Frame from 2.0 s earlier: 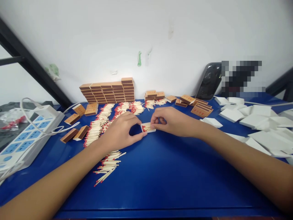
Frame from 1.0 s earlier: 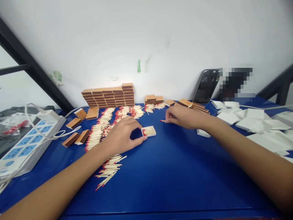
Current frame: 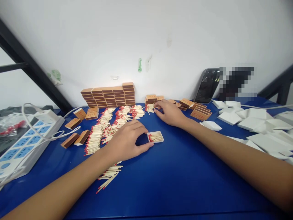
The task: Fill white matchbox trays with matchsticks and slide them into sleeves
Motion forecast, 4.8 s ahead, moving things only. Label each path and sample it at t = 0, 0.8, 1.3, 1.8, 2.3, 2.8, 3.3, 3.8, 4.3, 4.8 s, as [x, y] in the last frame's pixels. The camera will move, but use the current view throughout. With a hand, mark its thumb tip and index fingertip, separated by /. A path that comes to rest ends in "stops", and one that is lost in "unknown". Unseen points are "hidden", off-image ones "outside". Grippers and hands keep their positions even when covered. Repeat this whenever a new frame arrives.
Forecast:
white matchbox tray with matches: [156, 137] [154, 136] [153, 135] [153, 132] [147, 125] [148, 128] [148, 129] [148, 130] stops
red-tipped matchstick: hidden [159, 112] [157, 115] [151, 121] [148, 122] [148, 123] hidden hidden hidden hidden
left hand: [153, 143]/[149, 136] [152, 141]/[148, 136] [151, 140]/[148, 134] [150, 138]/[147, 132] [147, 131]/[141, 126] [147, 132]/[141, 129] [148, 134]/[143, 130] stops
right hand: [156, 110]/[155, 109] [162, 112]/[166, 116] [154, 117]/[156, 122] [149, 122]/[148, 118] [148, 123]/[149, 122] [149, 123]/[150, 125] [151, 126]/[149, 129] [150, 129]/[149, 131] [149, 127]/[150, 130] [151, 126]/[152, 129]

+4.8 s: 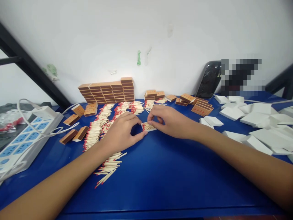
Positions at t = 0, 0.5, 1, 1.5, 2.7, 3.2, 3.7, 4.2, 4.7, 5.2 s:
right hand: [149, 122]/[150, 125] [151, 119]/[152, 123] [154, 117]/[153, 117] stops

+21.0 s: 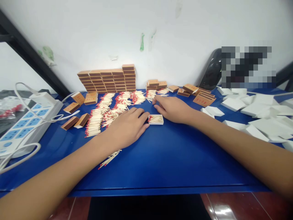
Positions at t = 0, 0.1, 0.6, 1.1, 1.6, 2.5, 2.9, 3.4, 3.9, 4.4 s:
left hand: [148, 124]/[148, 118] [148, 125]/[147, 118] [147, 125]/[147, 118] [147, 125]/[148, 118] [148, 126]/[148, 118] [151, 124]/[148, 118] [149, 123]/[146, 119] [153, 128]/[150, 123] [157, 132]/[152, 123] [154, 130]/[150, 121]
right hand: [156, 106]/[154, 105] [156, 106]/[154, 105] [156, 106]/[154, 104] [156, 107]/[154, 105] [156, 107]/[154, 105] [156, 106]/[154, 105] [159, 102]/[156, 105] [156, 107]/[150, 108] [177, 84]/[176, 87] [172, 90]/[168, 88]

